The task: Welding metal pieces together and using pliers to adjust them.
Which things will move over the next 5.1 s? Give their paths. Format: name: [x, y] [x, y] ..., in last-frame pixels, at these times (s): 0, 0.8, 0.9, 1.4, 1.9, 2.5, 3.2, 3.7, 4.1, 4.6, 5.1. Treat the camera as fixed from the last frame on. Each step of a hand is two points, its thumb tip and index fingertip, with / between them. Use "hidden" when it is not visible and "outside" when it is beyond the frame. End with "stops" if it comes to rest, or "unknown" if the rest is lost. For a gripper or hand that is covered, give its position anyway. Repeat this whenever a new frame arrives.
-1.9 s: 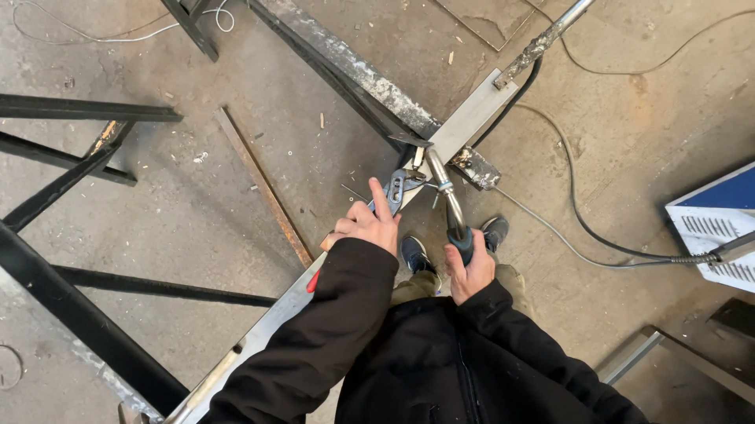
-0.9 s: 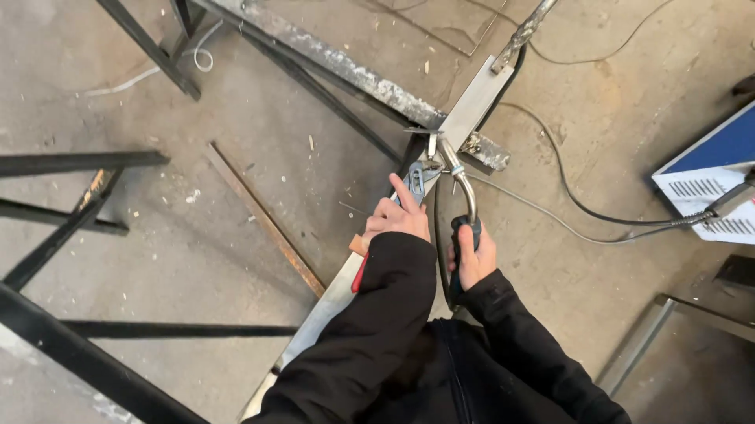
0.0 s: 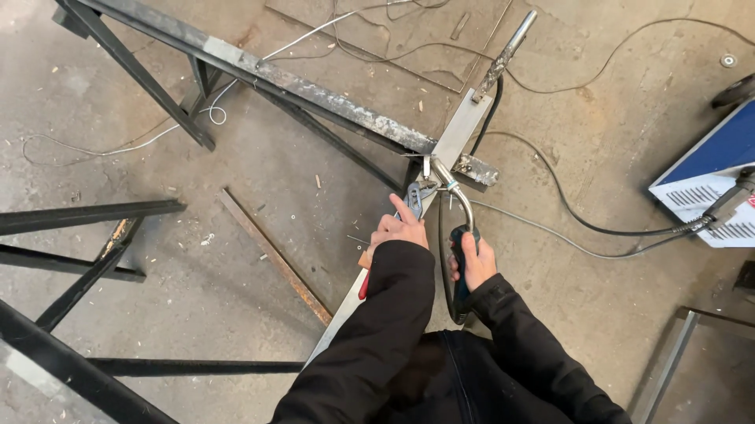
welding torch with dark blue handle: [467, 221] [472, 220] [471, 220] [473, 214] [478, 211] [481, 209] stops
left hand: [418, 219]/[393, 195] [412, 217]/[390, 194] [412, 217]/[389, 193] [410, 216]/[389, 194] [412, 215]/[390, 192] [410, 216]/[389, 191] [394, 215]/[387, 192] [395, 217]/[387, 191] [404, 210]/[385, 191] stops
right hand: [468, 232]/[453, 242] [474, 226]/[457, 238] [474, 226]/[457, 240] [475, 224]/[465, 238] [481, 220]/[473, 238] [483, 218]/[476, 238] [484, 215]/[479, 236] stops

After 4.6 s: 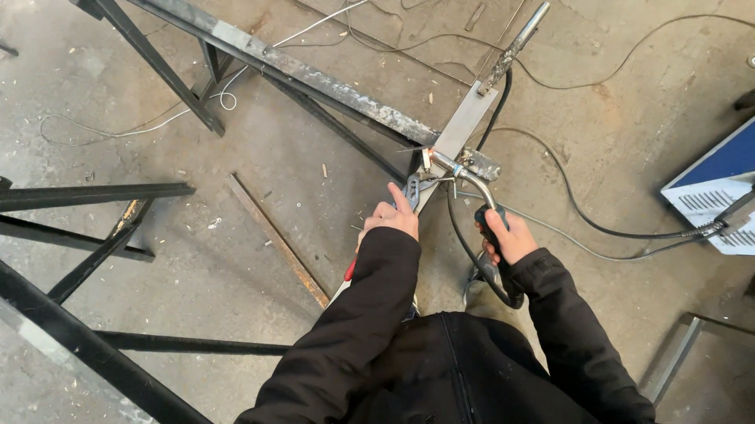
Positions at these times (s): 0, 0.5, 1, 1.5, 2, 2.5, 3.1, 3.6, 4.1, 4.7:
left hand: [410, 208]/[391, 183] [405, 206]/[389, 183] [383, 212]/[384, 184] [400, 208]/[389, 184] [406, 207]/[388, 186] [405, 209]/[388, 186] [382, 213]/[385, 183] [404, 209]/[388, 186] [401, 207]/[386, 185] [385, 212]/[386, 183]

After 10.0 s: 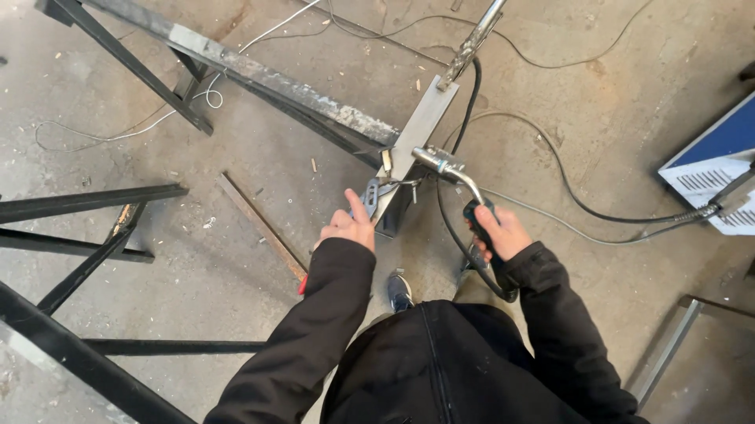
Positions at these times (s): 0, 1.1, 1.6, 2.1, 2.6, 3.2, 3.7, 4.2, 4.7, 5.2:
welding torch with dark blue handle: [475, 198] [445, 207] stops
red-handled pliers: [370, 198] [361, 211] [360, 211] [361, 211] [363, 210] stops
left hand: [368, 214]/[349, 191] [359, 226]/[338, 205] [359, 226]/[339, 206] [361, 226]/[342, 206] [361, 225]/[342, 207] [362, 224]/[342, 206] [364, 223]/[344, 206] [365, 222]/[346, 203] [364, 221]/[346, 203] [356, 215]/[339, 200]
right hand: [479, 203]/[473, 225] [449, 219]/[453, 237] [449, 219]/[454, 237] [446, 226]/[453, 243] stops

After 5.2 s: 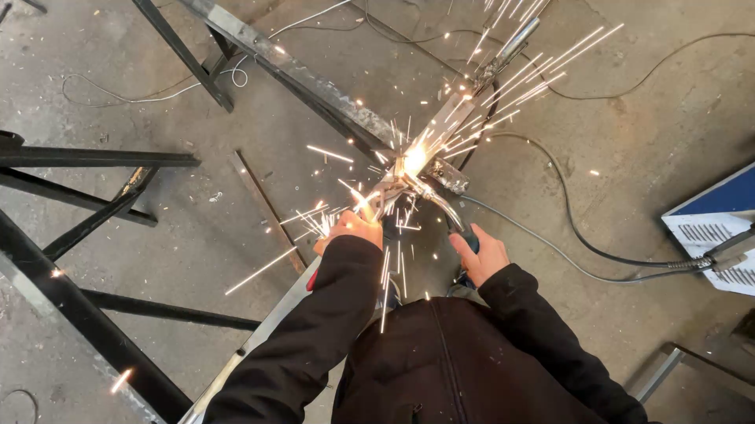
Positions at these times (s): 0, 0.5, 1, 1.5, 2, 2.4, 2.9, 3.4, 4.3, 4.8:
welding torch with dark blue handle: [455, 218] [464, 215] [473, 213] [486, 210] [507, 202] [511, 194] [517, 189] [535, 190] [534, 187] [547, 162]
red-handled pliers: [374, 203] [374, 201] [376, 199] [378, 199] [372, 208] [372, 212] [344, 226] [361, 135] [367, 179] [354, 203]
left hand: [365, 210]/[350, 193] [351, 216]/[355, 193] [368, 213]/[355, 194] [373, 214]/[357, 194] [375, 224]/[352, 199] [374, 228]/[351, 207] [358, 244]/[322, 224] [366, 163]/[355, 139] [368, 204]/[364, 196] [376, 216]/[357, 218]
right hand: [450, 237]/[460, 250] [461, 233]/[466, 245] [471, 233]/[473, 240] [484, 228]/[485, 236] [507, 218]/[507, 230] [514, 210]/[514, 223] [521, 205]/[520, 218] [535, 209]/[532, 221] [537, 206]/[534, 219] [556, 183]/[554, 196]

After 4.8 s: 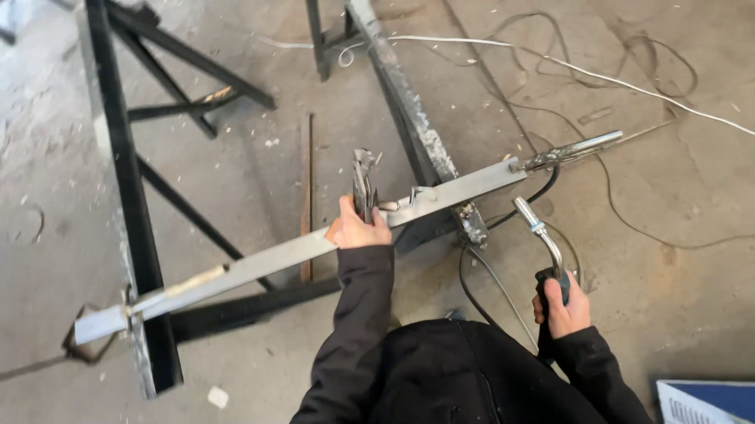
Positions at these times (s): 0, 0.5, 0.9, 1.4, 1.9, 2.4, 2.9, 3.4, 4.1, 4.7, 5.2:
welding torch with dark blue handle: [553, 254] [556, 254] [557, 256] [548, 255] [545, 259] [541, 259] [507, 258] [486, 278] [472, 293] [478, 281] [494, 281]
red-handled pliers: [363, 188] [372, 200] [368, 204] [384, 193] [385, 197] [380, 192] [384, 178] [378, 176] [386, 177] [396, 187] [407, 190]
small bent metal rod latch: [403, 200] [403, 200] [403, 200] [417, 204] [424, 203] [445, 191] stops
left hand: [375, 211]/[358, 202] [391, 215]/[370, 210] [393, 221]/[374, 219] [418, 220]/[390, 215] [412, 228]/[385, 215] [380, 212]/[368, 199] [375, 160]/[378, 149] [362, 162]/[357, 164] [381, 163]/[376, 162] [391, 173]/[391, 171] [398, 190]/[394, 192]
right hand: [550, 276]/[543, 289] [557, 275]/[552, 286] [558, 276]/[552, 286] [549, 275]/[543, 284] [546, 279]/[539, 285] [542, 280]/[537, 287] [510, 285]/[509, 286] [482, 301]/[485, 295] [460, 308]/[467, 310] [486, 285]/[468, 305] [507, 283]/[483, 305]

